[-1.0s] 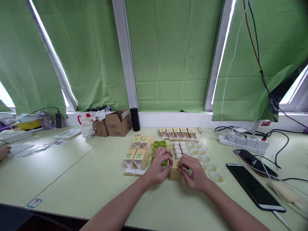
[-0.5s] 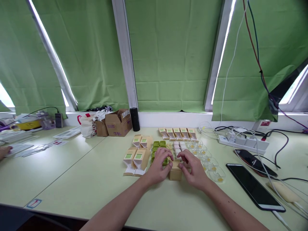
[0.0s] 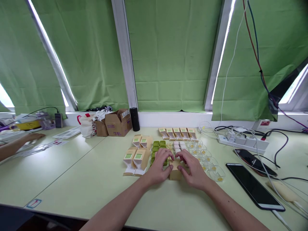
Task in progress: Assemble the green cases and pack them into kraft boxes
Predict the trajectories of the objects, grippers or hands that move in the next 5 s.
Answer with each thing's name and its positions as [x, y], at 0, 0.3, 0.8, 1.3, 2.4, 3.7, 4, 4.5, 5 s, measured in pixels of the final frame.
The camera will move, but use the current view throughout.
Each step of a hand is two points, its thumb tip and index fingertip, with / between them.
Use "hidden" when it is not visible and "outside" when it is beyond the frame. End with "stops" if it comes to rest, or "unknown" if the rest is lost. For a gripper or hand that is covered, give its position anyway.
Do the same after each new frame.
small kraft box: [176, 170] [176, 170] [175, 169] [175, 169] [176, 168] hidden [154, 131] stops
left hand: [172, 167]/[173, 162] [171, 164]/[172, 161] [166, 163]/[174, 157] [165, 161]/[169, 160] [180, 173]/[178, 166] [155, 134]/[156, 129] [156, 141]/[158, 136] [159, 137]/[158, 133] [158, 138]/[159, 132]
right hand: [180, 167]/[176, 160] [183, 171]/[176, 158] [180, 174]/[174, 159] [187, 169]/[177, 155] [188, 159]/[182, 151] [186, 160]/[180, 153] [185, 161]/[179, 152] [185, 162]/[178, 153] [185, 162]/[178, 155]

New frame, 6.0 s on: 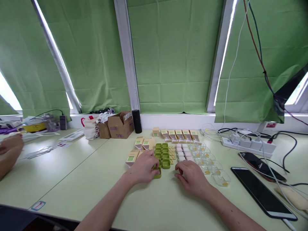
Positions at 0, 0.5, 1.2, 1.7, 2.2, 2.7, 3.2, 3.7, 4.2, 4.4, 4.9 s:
green case shell: [157, 173] [159, 174] [181, 161] [178, 159] [178, 159] [177, 157] [177, 158] [178, 158] [179, 158] [179, 161] [168, 152]
left hand: [158, 173]/[155, 172] [153, 177]/[152, 180] [175, 166]/[176, 168] [172, 165]/[175, 154] [172, 164]/[176, 155] [172, 159]/[173, 153] [174, 159]/[174, 157] [170, 161]/[173, 159] [171, 161]/[175, 152] [171, 165]/[182, 158] [170, 157]/[167, 147]
right hand: [179, 173]/[178, 173] [179, 174]/[178, 175] [182, 167]/[179, 156] [183, 166]/[180, 155] [181, 164]/[182, 152] [182, 163]/[181, 152] [181, 164]/[178, 153] [181, 163]/[179, 153] [181, 163]/[180, 155] [181, 164]/[179, 157] [181, 170]/[172, 167]

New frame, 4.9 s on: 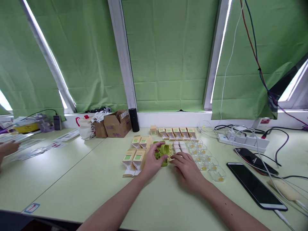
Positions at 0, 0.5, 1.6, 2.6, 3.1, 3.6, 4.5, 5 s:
green case shell: [165, 150] [166, 149] [170, 153] [173, 156] [174, 158] stops
left hand: [166, 155]/[164, 145] [168, 154]/[164, 144] [172, 158]/[169, 148] [175, 161]/[171, 151] [177, 164]/[174, 153] [177, 167]/[174, 155] stops
right hand: [177, 167]/[169, 165] [172, 169]/[169, 167] [179, 154]/[178, 153] [179, 157]/[180, 155] [181, 159]/[177, 158] [180, 159]/[176, 160] [179, 160]/[176, 162] [179, 161]/[175, 160]

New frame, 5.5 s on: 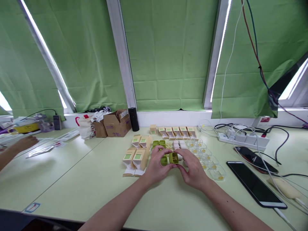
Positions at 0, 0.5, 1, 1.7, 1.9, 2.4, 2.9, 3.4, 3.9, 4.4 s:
left hand: [177, 164]/[172, 153] [170, 156]/[170, 157] [169, 156]/[170, 158] [169, 156]/[169, 159] [169, 156]/[169, 159] [169, 155]/[169, 159] [169, 155]/[168, 159] [165, 152]/[165, 154] [172, 163]/[173, 150] [172, 162]/[173, 151]

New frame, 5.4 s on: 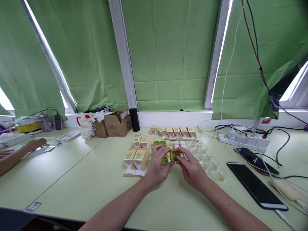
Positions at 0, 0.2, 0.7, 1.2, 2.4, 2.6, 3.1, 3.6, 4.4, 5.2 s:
green case shell: [175, 155] [176, 154] [179, 151] [177, 155] [167, 149] [168, 149] [167, 150] [170, 153] [170, 152] [172, 154]
small cream plastic ring piece: hidden hidden hidden [174, 160] [162, 151] [163, 151] [162, 150] [164, 153] [164, 152] [167, 154]
white rounded insert: hidden hidden hidden hidden [186, 159] [187, 159] [181, 157] [180, 154] [182, 154] [178, 155]
left hand: [173, 162]/[173, 152] [173, 162]/[173, 150] [170, 160]/[172, 150] [171, 161]/[176, 152] [170, 156]/[165, 144] [170, 157]/[166, 144] [169, 157]/[165, 144] [173, 160]/[170, 147] [172, 160]/[170, 147] [173, 162]/[172, 150]
right hand: [181, 162]/[173, 159] [180, 161]/[176, 155] [183, 154]/[179, 154] [181, 152]/[180, 159] [190, 165]/[187, 159] [191, 163]/[189, 160] [180, 157]/[181, 156] [184, 154]/[182, 152] [181, 158]/[179, 151] [179, 155]/[176, 154]

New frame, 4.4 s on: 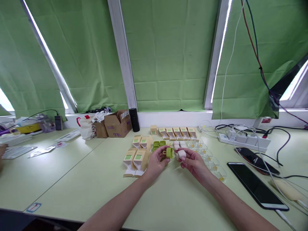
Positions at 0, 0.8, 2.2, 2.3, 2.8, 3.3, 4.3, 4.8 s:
white rounded insert: [182, 155] [178, 155] [178, 155] [178, 155] [176, 156] [175, 158] stops
left hand: [172, 160]/[170, 148] [172, 163]/[172, 150] [172, 161]/[173, 147] [173, 162]/[174, 148] [174, 163]/[174, 147] [174, 158]/[173, 149] [175, 160]/[171, 153] [179, 162]/[174, 152]
right hand: [180, 158]/[179, 151] [179, 155]/[176, 154] [178, 155]/[176, 153] [178, 156]/[177, 154] [176, 160]/[176, 158] [176, 163]/[173, 156] [178, 163]/[172, 155] [179, 162]/[174, 155]

